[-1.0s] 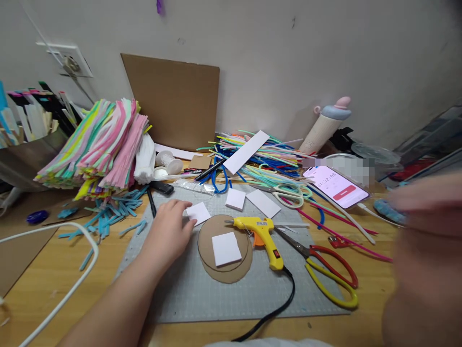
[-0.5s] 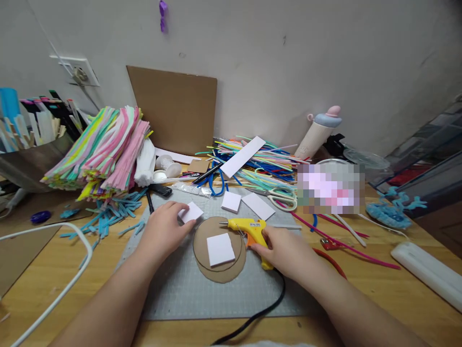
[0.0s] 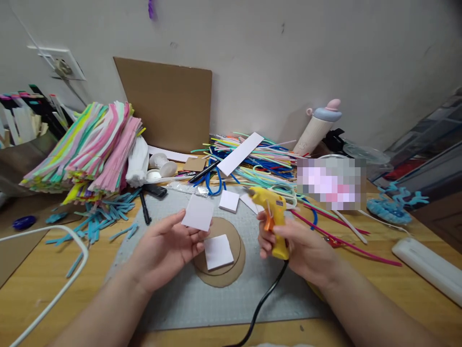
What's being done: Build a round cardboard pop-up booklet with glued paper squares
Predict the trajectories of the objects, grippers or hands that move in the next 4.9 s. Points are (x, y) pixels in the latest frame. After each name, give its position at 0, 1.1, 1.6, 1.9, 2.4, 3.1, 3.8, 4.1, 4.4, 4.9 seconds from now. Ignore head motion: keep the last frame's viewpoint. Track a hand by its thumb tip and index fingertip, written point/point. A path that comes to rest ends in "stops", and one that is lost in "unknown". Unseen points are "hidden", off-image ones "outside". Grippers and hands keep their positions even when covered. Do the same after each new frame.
white paper square: (198, 213) (222, 238) (219, 234) (214, 228) (211, 225) (211, 225) (209, 223) (210, 223) (207, 220) (202, 216)
yellow hot glue gun: (273, 212) (270, 240) (274, 237) (275, 232) (274, 243) (271, 247) (269, 251) (266, 250) (275, 235) (269, 234)
left hand: (191, 213)/(205, 215) (215, 240)/(232, 227) (212, 237)/(227, 224) (208, 232)/(223, 219) (208, 232)/(218, 215) (206, 233)/(217, 215) (206, 231)/(214, 210) (206, 231)/(216, 210) (204, 229)/(212, 208) (199, 224)/(205, 203)
right hand: (272, 225)/(261, 222) (265, 244)/(253, 251) (267, 237)/(265, 253) (267, 230)/(268, 249) (262, 249)/(255, 244) unknown

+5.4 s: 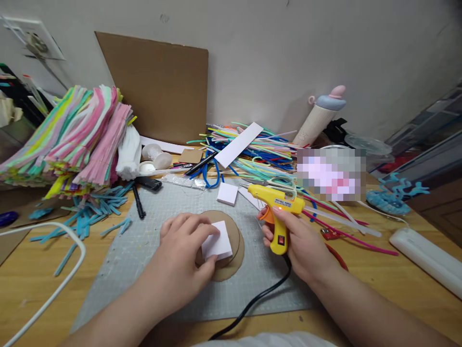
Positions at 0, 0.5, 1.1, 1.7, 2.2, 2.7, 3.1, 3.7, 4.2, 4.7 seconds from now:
white paper square: (216, 239) (219, 243) (219, 245) (215, 239) (218, 238) (224, 238) (220, 241) (224, 245) stops
stack of white paper squares: (219, 249) (219, 249) (219, 249) (217, 242) (221, 240) (227, 240) (222, 242) (227, 245) stops
yellow hot glue gun: (278, 209) (276, 210) (276, 210) (262, 217) (250, 227) (245, 221) stops
left hand: (211, 253)/(220, 238) (213, 257)/(221, 243) (218, 263)/(224, 232) (215, 251)/(219, 213) (223, 253)/(217, 212) (228, 259)/(230, 222) (227, 266)/(230, 224) (229, 267)/(232, 231) (229, 264)/(238, 235) (229, 265)/(239, 234)
right hand: (271, 205)/(264, 211) (270, 206)/(262, 212) (269, 207)/(262, 213) (256, 217)/(251, 219) (248, 233)/(256, 246) (234, 256)/(223, 235) (231, 262)/(227, 222) (230, 265)/(219, 230) (227, 264)/(219, 238) (226, 263)/(219, 241)

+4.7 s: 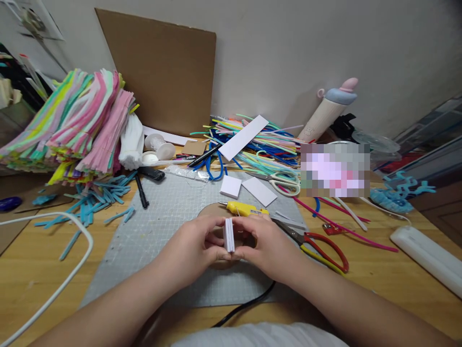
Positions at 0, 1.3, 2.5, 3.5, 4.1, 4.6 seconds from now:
white paper square: (228, 235) (241, 247) (235, 235) (227, 230) (231, 240) (241, 245)
stack of white paper squares: (230, 235) (241, 251) (235, 238) (227, 233) (232, 241) (244, 245)
left hand: (232, 255)/(243, 225) (239, 258)/(242, 249) (226, 242)/(226, 240) (222, 238)/(221, 241) (230, 232)/(230, 232) (250, 281)/(245, 225)
right hand: (229, 253)/(222, 232) (244, 259)/(239, 246) (235, 247)/(233, 239) (234, 239)/(232, 238) (236, 256)/(233, 225) (234, 276)/(243, 224)

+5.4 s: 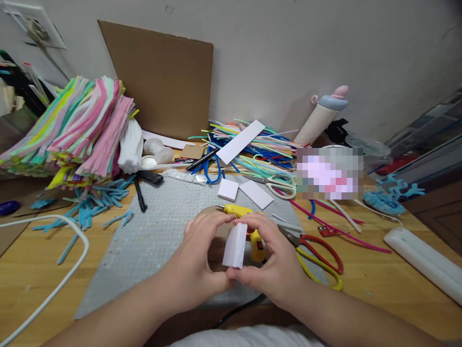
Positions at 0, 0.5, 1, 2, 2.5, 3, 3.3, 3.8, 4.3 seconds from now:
white paper square: (234, 246) (222, 235) (221, 234) (213, 223) (208, 231) (208, 242) (206, 242) (208, 247) (210, 247)
stack of white paper squares: (236, 246) (222, 236) (221, 236) (213, 223) (209, 231) (209, 242) (206, 242) (208, 247) (210, 247)
white-handled scissors: (273, 184) (273, 184) (273, 184) (273, 184) (284, 183) (306, 226) (281, 283) (271, 292) (271, 288)
left hand: (240, 273)/(237, 227) (215, 240)/(216, 241) (218, 239)/(217, 243) (218, 226)/(220, 218) (211, 230)/(220, 228) (222, 248)/(220, 228) (218, 242)/(217, 230) (224, 249)/(226, 230) (225, 244)/(227, 237)
right hand: (226, 273)/(236, 227) (236, 239)/(231, 230) (232, 240)/(228, 239) (288, 187)/(279, 181) (289, 190)/(286, 187) (327, 250)/(279, 223) (274, 315)/(272, 288) (267, 331)/(268, 299) (264, 325)/(266, 298)

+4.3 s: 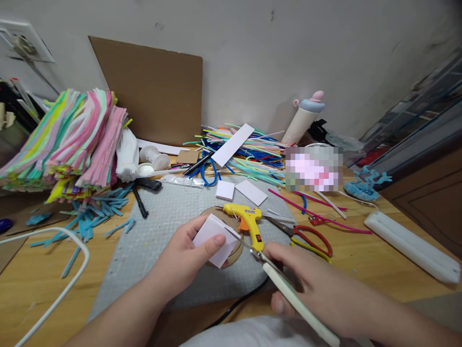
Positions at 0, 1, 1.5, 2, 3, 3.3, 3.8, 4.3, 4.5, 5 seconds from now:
white paper square: (216, 241) (217, 245) (216, 242) (219, 251) (221, 250) (222, 251) (223, 254) stops
stack of white paper squares: (216, 241) (217, 245) (216, 242) (219, 251) (221, 250) (222, 251) (223, 254) stops
white-handled scissors: (271, 271) (270, 277) (267, 278) (263, 278) (264, 278) (262, 276) (263, 280) stops
left hand: (229, 236)/(230, 231) (232, 239)/(232, 239) (232, 238)/(232, 235) (235, 250)/(236, 247) (236, 249)/(233, 249) (236, 253)/(237, 248) (238, 255)/(234, 254) (239, 257)/(233, 259) (239, 259)/(231, 262) (239, 257)/(233, 257)
right hand: (269, 305)/(268, 282) (265, 293)/(276, 299) (261, 292)/(267, 292) (257, 289)/(257, 281) (261, 289)/(270, 286) (252, 293)/(255, 276) (269, 296)/(271, 287) (254, 291)/(262, 277) (254, 294)/(262, 282) (263, 289)/(271, 285)

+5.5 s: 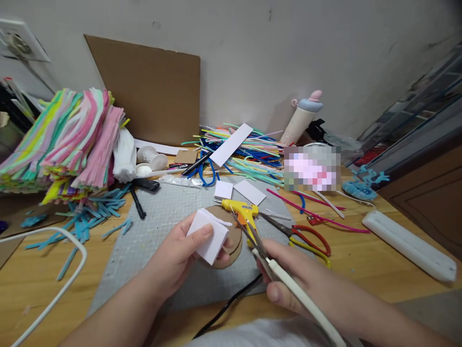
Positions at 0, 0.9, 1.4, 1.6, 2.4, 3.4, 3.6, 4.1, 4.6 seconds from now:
white paper square: (207, 236) (224, 238) (203, 235) stops
stack of white paper squares: (207, 236) (224, 238) (203, 235) stops
white-handled scissors: (259, 264) (255, 233) (258, 271) (254, 273) (250, 274) stops
left hand: (216, 226)/(222, 227) (224, 240)/(216, 214) (216, 230)/(216, 223) (219, 230)/(215, 231) (222, 233)/(216, 236) (220, 227)/(215, 247) (219, 227)/(214, 248) (220, 229)/(213, 248) (218, 229)/(211, 244)

